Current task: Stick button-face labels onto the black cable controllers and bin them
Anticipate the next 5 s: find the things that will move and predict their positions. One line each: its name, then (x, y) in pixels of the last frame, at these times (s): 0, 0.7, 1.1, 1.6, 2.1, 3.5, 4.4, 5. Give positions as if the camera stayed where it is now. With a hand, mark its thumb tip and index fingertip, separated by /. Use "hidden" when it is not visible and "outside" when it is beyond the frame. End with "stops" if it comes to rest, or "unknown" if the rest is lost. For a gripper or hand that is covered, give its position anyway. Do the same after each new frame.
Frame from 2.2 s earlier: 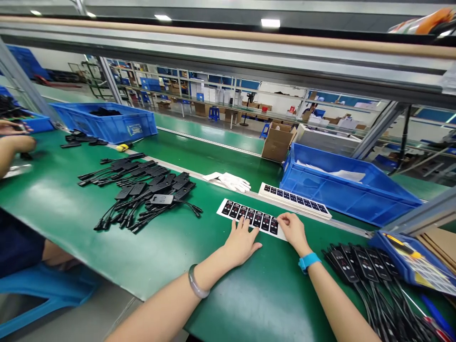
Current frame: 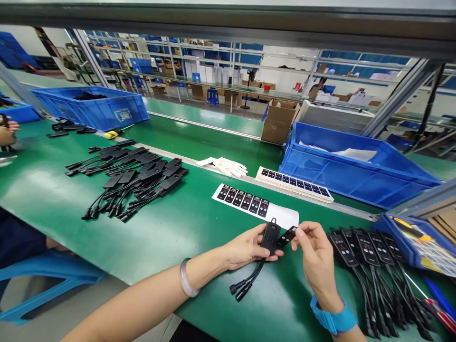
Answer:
black button-face label: (287, 237) (275, 244) (275, 245) (276, 246) (271, 236) hidden hidden hidden
black cable controller: (270, 238) (274, 245) (274, 245) (275, 247) (271, 237) hidden hidden hidden
black button-face label: (263, 208) (263, 208) (263, 208) (263, 208) (263, 208) (265, 211) (283, 225) (276, 240)
black cable controller: hidden hidden hidden hidden hidden (167, 181) (227, 189) (274, 241)
left hand: (276, 257)/(279, 229) (280, 265)/(284, 236) (280, 262)/(285, 236) (281, 263)/(285, 238) (270, 228)/(278, 231) (246, 224)/(248, 216) (229, 198)/(226, 191) (276, 261)/(278, 235)
right hand: (297, 229)/(297, 230) (281, 233)/(283, 235) (281, 231)/(284, 235) (282, 232)/(287, 229) (263, 246)/(271, 218) (271, 205)/(269, 206) (298, 226)/(297, 226) (285, 229)/(285, 232)

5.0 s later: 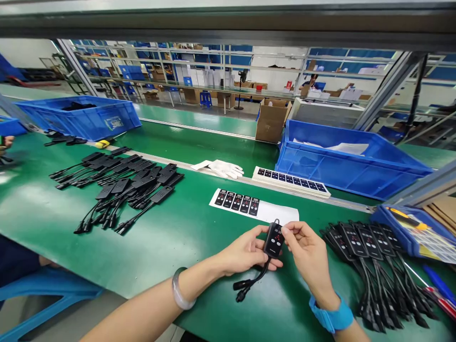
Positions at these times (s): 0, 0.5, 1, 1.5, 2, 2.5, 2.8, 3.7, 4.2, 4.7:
black button-face label: (276, 240) (275, 242) (276, 243) (269, 234) (268, 235) (348, 228) hidden hidden hidden hidden
black cable controller: (274, 241) (274, 243) (274, 243) (268, 236) (268, 237) (348, 230) hidden hidden hidden hidden
black button-face label: (254, 207) (254, 207) (254, 207) (254, 207) (254, 207) (254, 207) (254, 207) (269, 218) (271, 227) (281, 226)
black cable controller: (161, 195) (161, 195) (161, 195) (161, 195) (161, 195) (161, 195) (161, 195) (161, 195) (178, 202) (252, 215)
left hand: (276, 262)/(277, 235) (280, 257)/(278, 236) (280, 258)/(278, 238) (266, 232)/(269, 231) (272, 234)/(270, 230) (250, 226)/(256, 214) (242, 224)/(239, 207) (222, 204)/(220, 192) (182, 196)/(183, 192) (252, 213)/(256, 217)
right hand: (283, 228)/(284, 231) (282, 230)/(283, 232) (281, 229)/(284, 230) (261, 246)/(269, 217) (269, 236)/(270, 214) (347, 232)/(351, 218) (397, 240)/(391, 232) (278, 218)/(279, 219) (283, 229)/(284, 226) (294, 225)/(293, 225)

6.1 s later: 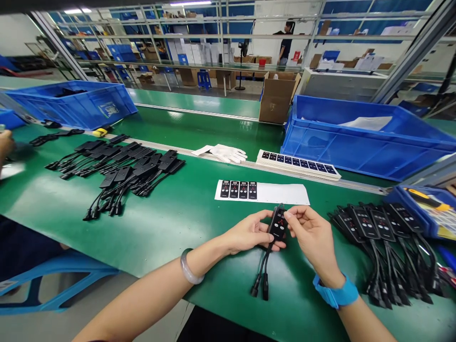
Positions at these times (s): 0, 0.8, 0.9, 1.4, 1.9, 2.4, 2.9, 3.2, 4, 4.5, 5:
black button-face label: (280, 224) (280, 227) (280, 227) (272, 219) (272, 219) (345, 202) hidden hidden hidden hidden hidden
black cable controller: (278, 225) (278, 228) (278, 228) (272, 220) (272, 221) (346, 205) hidden hidden hidden hidden hidden
black button-face label: (253, 191) (253, 191) (253, 191) (253, 191) (253, 191) (253, 191) (253, 191) (255, 195) (277, 211) (274, 214) (283, 211)
black cable controller: hidden hidden hidden hidden hidden hidden hidden hidden (161, 174) (196, 173) (233, 185)
black cable controller: hidden hidden hidden hidden hidden hidden hidden hidden (171, 167) (205, 165) (206, 164)
white label backing sheet: (261, 192) (261, 192) (261, 192) (261, 192) (261, 192) (261, 192) (265, 196) (266, 198) (275, 198) stops
left hand: (282, 241)/(282, 220) (283, 243)/(282, 223) (283, 243)/(281, 224) (272, 214)/(274, 214) (277, 217)/(276, 215) (264, 214)/(267, 200) (255, 215)/(246, 196) (255, 215)/(246, 196) (179, 177)/(157, 168) (203, 173)/(190, 165) (243, 194)/(237, 180)
right hand: (286, 213)/(287, 216) (283, 213)/(289, 213) (283, 213)/(291, 207) (263, 233)/(272, 200) (273, 217)/(272, 201) (344, 209)/(342, 199) (337, 205)/(329, 198) (265, 188)/(261, 186) (291, 210)/(291, 209) (287, 211)/(287, 210) (297, 208)/(296, 209)

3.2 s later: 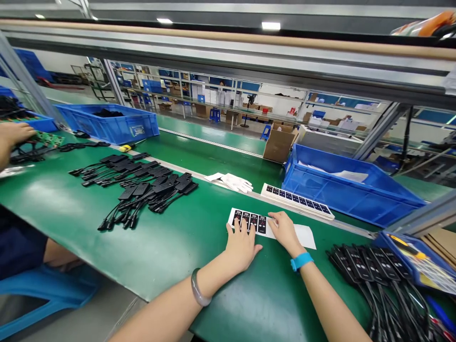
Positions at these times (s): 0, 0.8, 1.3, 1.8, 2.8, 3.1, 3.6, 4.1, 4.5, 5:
black button-face label: (262, 224) (286, 243) (283, 246) (293, 243) (290, 252) (289, 252) (289, 253) (287, 253) (283, 247) (285, 242)
black cable controller: hidden (179, 194) (210, 197) (244, 212) (283, 257) (283, 258) (283, 259) (281, 257) (277, 250) (278, 244)
black cable controller: hidden (189, 188) (218, 191) stops
white label backing sheet: (271, 228) (280, 229) stops
left hand: (261, 244)/(253, 225) (194, 198)/(177, 188) (216, 198)/(205, 189) (253, 222)/(248, 209) (291, 278)/(291, 250) (289, 277)/(292, 251) (289, 275)/(293, 253) (288, 268)/(289, 252) (277, 238)/(284, 245) (277, 236)/(280, 234)
right hand: (270, 219)/(267, 217) (296, 241)/(294, 242) (293, 242)/(291, 242) (302, 240)/(299, 241) (291, 244)/(291, 247) (290, 245)/(290, 247) (288, 245)/(290, 248) (285, 245)/(288, 240) (273, 256)/(274, 233) (276, 251)/(280, 229)

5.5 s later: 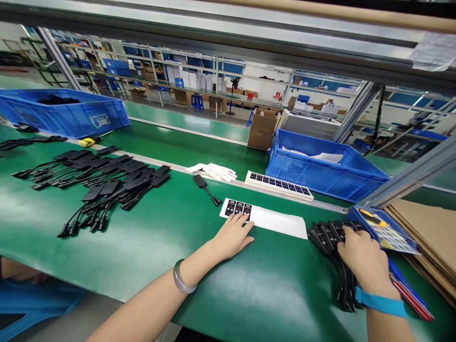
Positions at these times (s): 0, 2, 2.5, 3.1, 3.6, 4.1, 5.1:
black button-face label: (247, 211) (265, 227) (272, 225) (281, 224) (267, 239) stops
black cable controller: (199, 181) (190, 186) (193, 184) (256, 227) (264, 239) stops
left hand: (252, 237)/(254, 224) (198, 191)/(196, 187) (195, 189)/(188, 183) (264, 235)/(260, 225) (266, 257)/(267, 235) (269, 254)/(269, 237) (269, 255)/(269, 239)
right hand: (342, 237)/(342, 226) (276, 223)/(274, 227) unknown

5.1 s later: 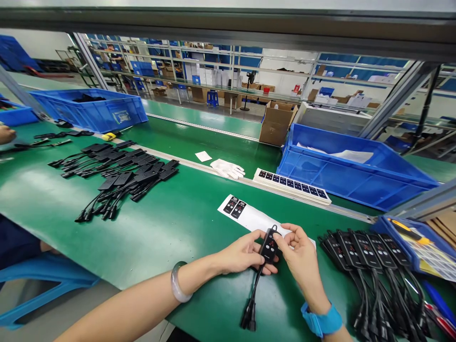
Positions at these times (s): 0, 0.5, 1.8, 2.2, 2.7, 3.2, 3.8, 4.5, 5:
black button-face label: (270, 247) (263, 236) hidden hidden hidden hidden hidden hidden hidden
black cable controller: (269, 247) (263, 237) hidden hidden hidden hidden hidden hidden hidden
black button-face label: (239, 209) (239, 209) (239, 209) (235, 218) (255, 210) (284, 219) (283, 234) (268, 244) (268, 245)
black cable controller: hidden hidden hidden hidden hidden (131, 176) (258, 232) (265, 245) (266, 246)
left hand: (271, 264)/(273, 245) (263, 231)/(266, 232) (268, 270)/(268, 239) (270, 277)/(271, 240) (261, 250)/(260, 222) (143, 175)/(138, 168) (265, 241)/(262, 230) (265, 265)/(271, 237) (269, 262)/(271, 238)
right hand: (275, 233)/(281, 228) (258, 248)/(265, 219) (357, 233)/(353, 219) (240, 214)/(238, 211) (264, 212)/(267, 209) (294, 221)/(297, 221) (299, 225)/(295, 229) (272, 232)/(274, 233) (272, 232)/(273, 233)

